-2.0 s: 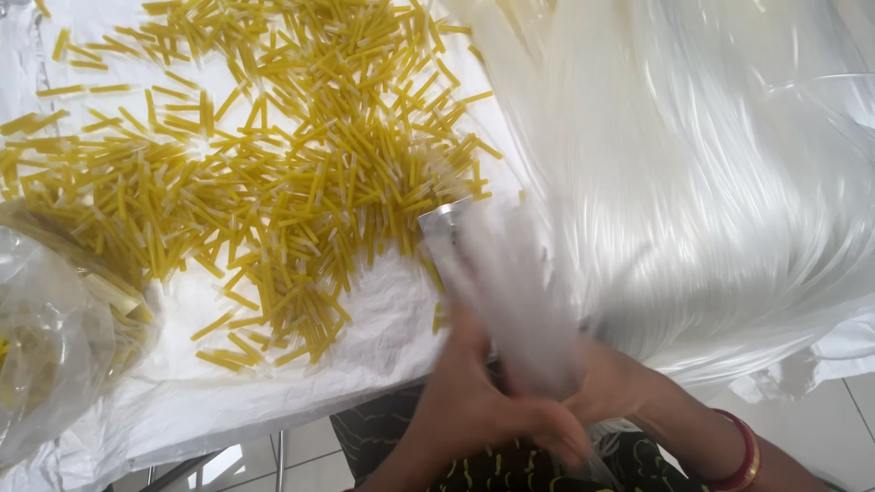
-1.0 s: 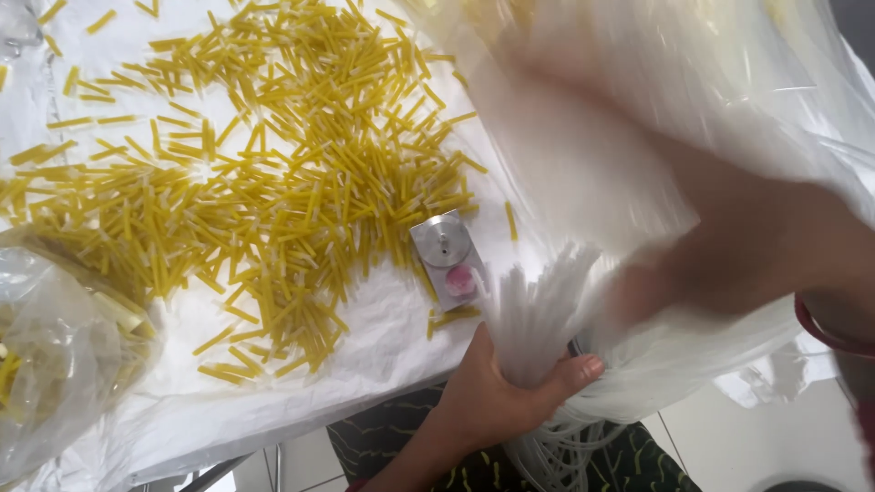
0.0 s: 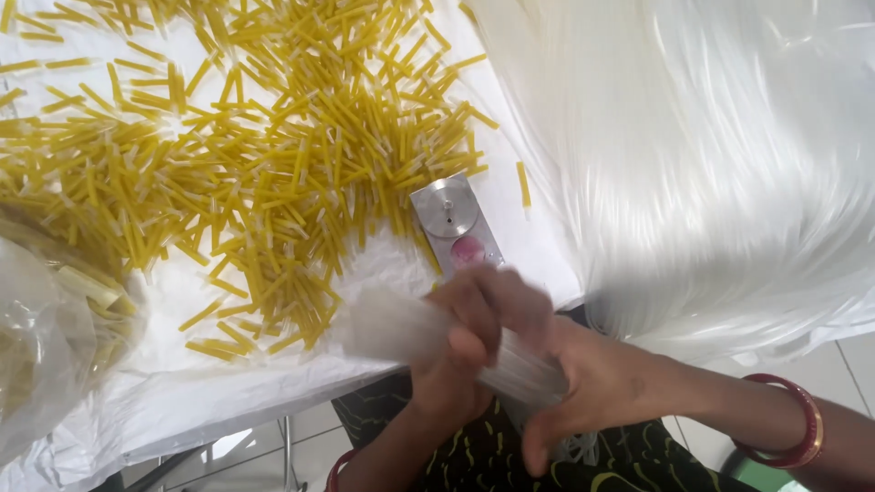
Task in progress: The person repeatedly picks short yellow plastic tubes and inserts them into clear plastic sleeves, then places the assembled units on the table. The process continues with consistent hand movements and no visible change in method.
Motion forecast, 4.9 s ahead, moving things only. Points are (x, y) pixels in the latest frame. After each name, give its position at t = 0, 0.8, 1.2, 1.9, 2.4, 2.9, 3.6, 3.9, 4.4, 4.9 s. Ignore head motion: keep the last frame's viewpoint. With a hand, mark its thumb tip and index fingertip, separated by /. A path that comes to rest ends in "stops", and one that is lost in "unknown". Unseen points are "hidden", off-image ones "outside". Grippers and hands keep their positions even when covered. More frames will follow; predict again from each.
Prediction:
bundle of long clear plastic tubes: (465, 348) (466, 323) (495, 401) (524, 301) (570, 305) (600, 259) (607, 331) (586, 334) (550, 305) (543, 314)
short yellow plastic tube: hidden hidden hidden hidden hidden hidden (456, 314) (462, 316) (473, 332) (471, 335)
left hand: (450, 342)/(482, 362) (505, 306)/(532, 311) (584, 375)/(551, 346) (486, 300)/(441, 263) (485, 339)/(473, 306) (370, 250)/(379, 233) (453, 326)/(448, 299) (461, 328)/(452, 303) (453, 338)/(454, 320) (454, 346)/(454, 322)
right hand: (533, 454)/(481, 282) (483, 314)/(429, 253) (530, 422)/(474, 339) (510, 347)/(510, 354) (533, 344)/(530, 335) (539, 293)/(546, 274) (534, 348)/(530, 321) (522, 348)/(515, 330) (499, 334)/(497, 330) (499, 348)/(486, 337)

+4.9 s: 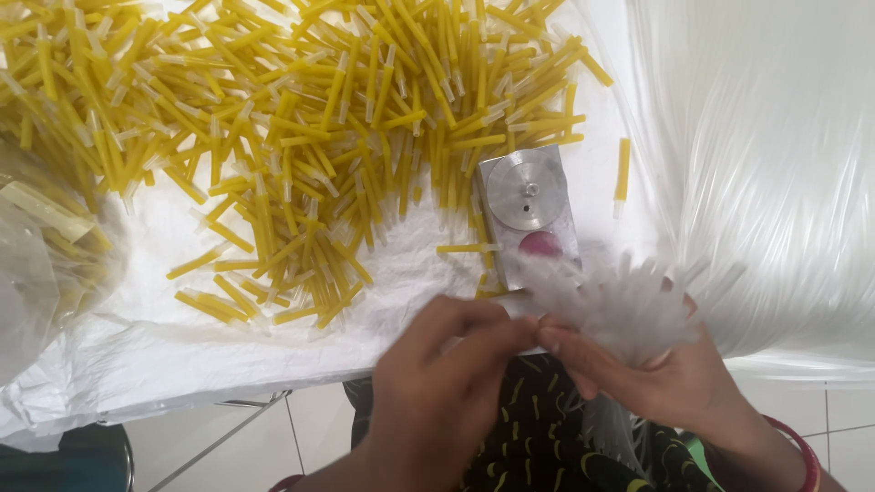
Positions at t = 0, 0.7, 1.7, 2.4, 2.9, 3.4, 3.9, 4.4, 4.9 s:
bundle of long clear plastic tubes: (629, 321) (632, 379) (684, 279) (670, 347) (677, 362) (644, 320) (637, 319) (684, 332) (697, 273)
short yellow plastic tube: hidden hidden (471, 264) (511, 319) (530, 325) (526, 325) hidden hidden hidden
left hand: (511, 340)/(522, 316) (524, 386)/(523, 365) (458, 303)/(455, 256) (507, 330)/(502, 308) (523, 336)/(520, 315) (501, 330)/(514, 317) (502, 355)/(518, 338) (513, 357)/(510, 345) (443, 211)/(430, 209)
right hand: (561, 348)/(545, 329) (575, 397)/(551, 364) (594, 274)/(593, 264) (574, 346)/(568, 322) (578, 350)/(573, 331) (549, 335)/(546, 322) (554, 353)/(541, 334) (578, 353)/(572, 332) (609, 281)/(618, 256)

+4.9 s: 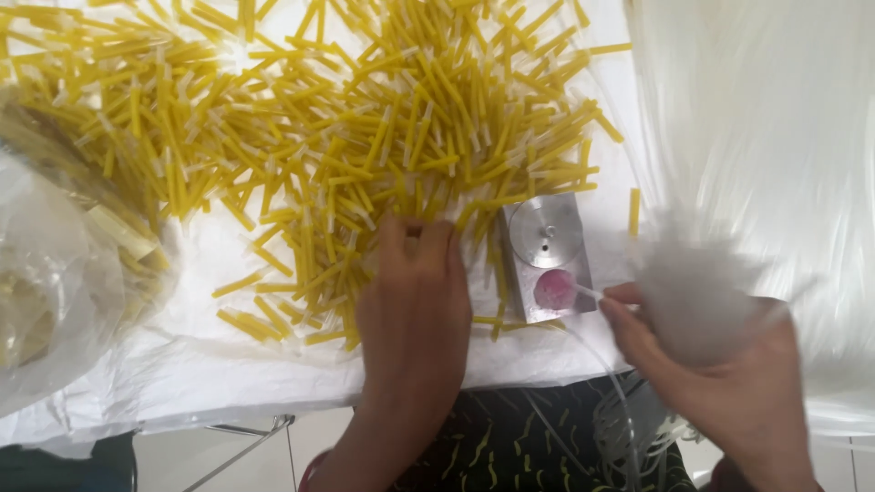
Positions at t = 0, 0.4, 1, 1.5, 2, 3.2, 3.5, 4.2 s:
bundle of long clear plastic tubes: (697, 307) (696, 301) (701, 347) (641, 351) (659, 325) (574, 413) (678, 344) (626, 327)
handful of short yellow plastic tubes: hidden hidden hidden hidden hidden hidden (411, 29) (452, 0)
left hand: (463, 241)/(451, 239) (486, 270)/(465, 249) (500, 312)/(496, 290) (522, 335)/(533, 318) (523, 332)/(532, 312) (519, 437)/(505, 411) (539, 379)/(536, 363) (488, 26)/outside
right hand: (615, 313)/(624, 289) (615, 305)/(620, 284) (592, 329)/(584, 300) (576, 355)/(570, 320) (569, 336)/(559, 324) (565, 416)/(554, 387) (582, 373)/(577, 357) (564, 373)/(567, 356)

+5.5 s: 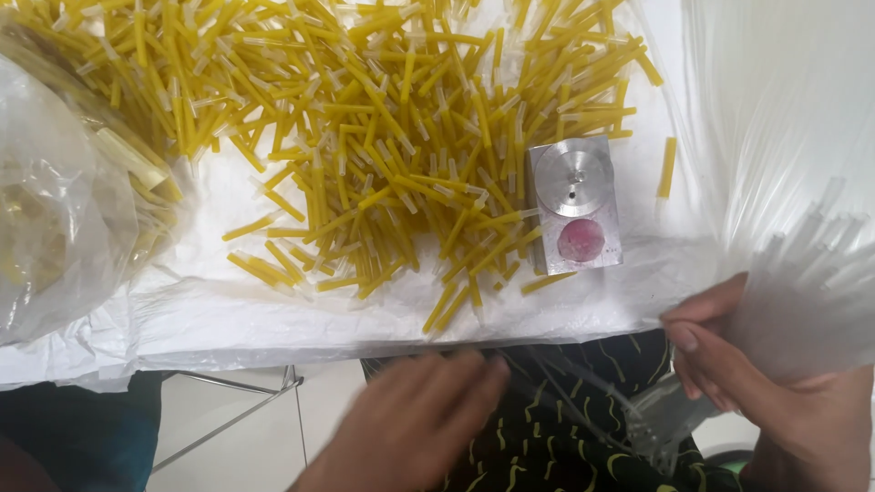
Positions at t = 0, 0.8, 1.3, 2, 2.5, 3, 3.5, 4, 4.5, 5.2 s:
bundle of long clear plastic tubes: (807, 314) (743, 272) (753, 326) (636, 316) (712, 322) (738, 305) (745, 342) (656, 334) (712, 311) (746, 279)
short yellow plastic tube: hidden (498, 304) (555, 291) (557, 313) (530, 356) hidden hidden hidden hidden hidden
short yellow plastic tube: hidden hidden hidden hidden hidden (491, 286) (545, 303) (563, 313) (540, 344) hidden
left hand: (473, 428)/(492, 372) (451, 315)/(477, 288) (547, 299)/(550, 279) (536, 320)/(555, 300) (523, 371)/(530, 346) (510, 319)/(496, 298) (531, 311)/(537, 286) (543, 317)/(556, 299) (524, 353)/(534, 331) (480, 260)/(479, 248)
right hand: (688, 331)/(684, 316) (645, 282)/(656, 262) (623, 318)/(621, 291) (582, 336)/(577, 306) (613, 333)/(589, 320) (628, 313)/(621, 294) (677, 318)/(661, 287) (602, 352)/(591, 310) (597, 315)/(591, 307) (650, 286)/(648, 267)

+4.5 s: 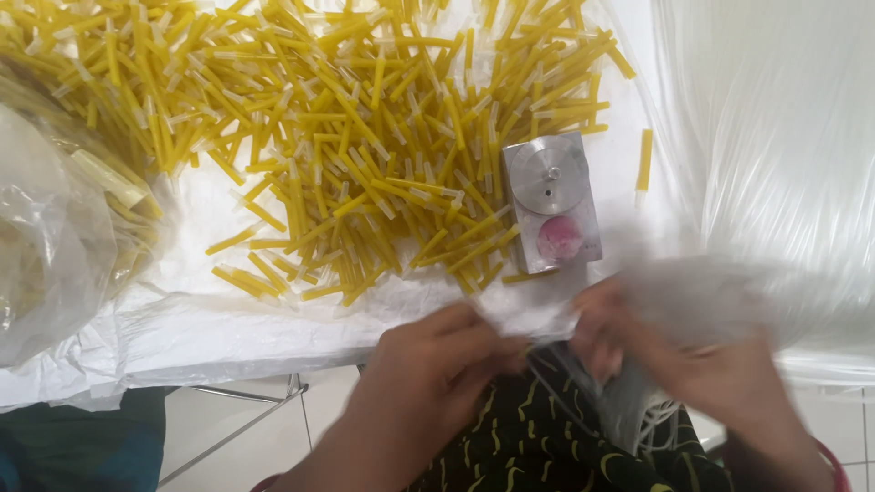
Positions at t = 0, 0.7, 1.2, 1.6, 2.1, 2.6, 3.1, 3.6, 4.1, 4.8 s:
bundle of long clear plastic tubes: (697, 307) (727, 274) (685, 307) (768, 253) (739, 315) (676, 316) (641, 285) (586, 377) (723, 274) (727, 316)
short yellow plastic tube: hidden hidden hidden hidden (529, 291) (531, 294) (537, 309) hidden hidden hidden
short yellow plastic tube: hidden hidden hidden hidden hidden hidden hidden hidden (465, 273) (529, 292)
left hand: (508, 360)/(517, 337) (460, 267)/(458, 255) (536, 328)/(528, 309) (458, 257)/(445, 245) (509, 300)/(525, 276) (518, 301)/(519, 285) (510, 319)/(523, 297) (508, 370)/(509, 339) (484, 318)/(493, 288) (514, 302)/(514, 277)
right hand: (582, 316)/(577, 308) (632, 285)/(630, 265) (597, 325)/(598, 306) (656, 253)/(659, 251) (610, 303)/(605, 283) (568, 313)/(572, 293) (560, 307)/(551, 312) (596, 396)/(555, 355) (613, 293)/(607, 288) (595, 320)/(582, 301)

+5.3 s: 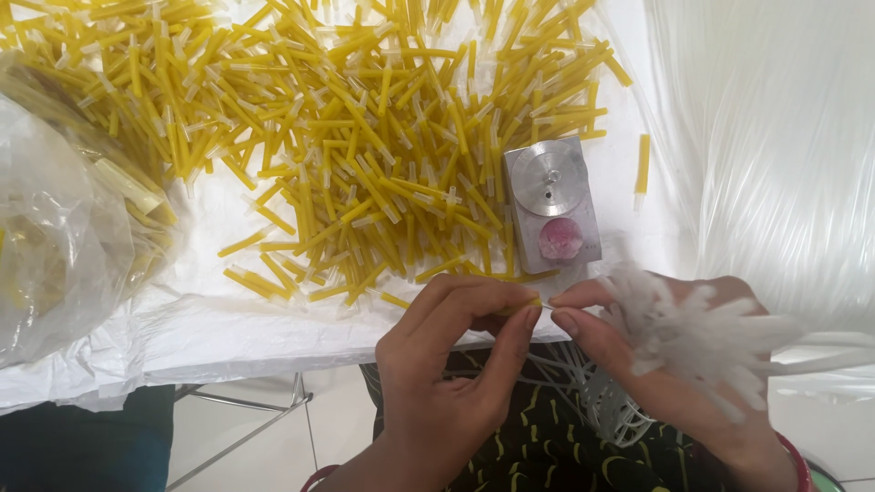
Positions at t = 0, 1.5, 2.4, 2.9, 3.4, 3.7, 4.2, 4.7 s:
bundle of long clear plastic tubes: (697, 339) (672, 321) (720, 289) (705, 311) (621, 356) (684, 352) (639, 292) (654, 301)
short yellow plastic tube: hidden hidden (468, 267) (518, 290) (518, 301) (531, 304) (531, 299) (544, 318)
left hand: (528, 313)/(525, 295) (536, 350)/(532, 337) (474, 273)/(466, 249) (503, 292)/(512, 273) (519, 305)/(514, 288) (524, 313)/(519, 295) (508, 310)/(519, 297) (521, 320)/(532, 304)
right hand: (568, 318)/(572, 307) (583, 352)/(576, 317) (604, 291)/(607, 261) (596, 310)/(592, 275) (597, 332)/(578, 289) (666, 312)/(601, 289) (561, 312)/(550, 283) (569, 319)/(557, 315)

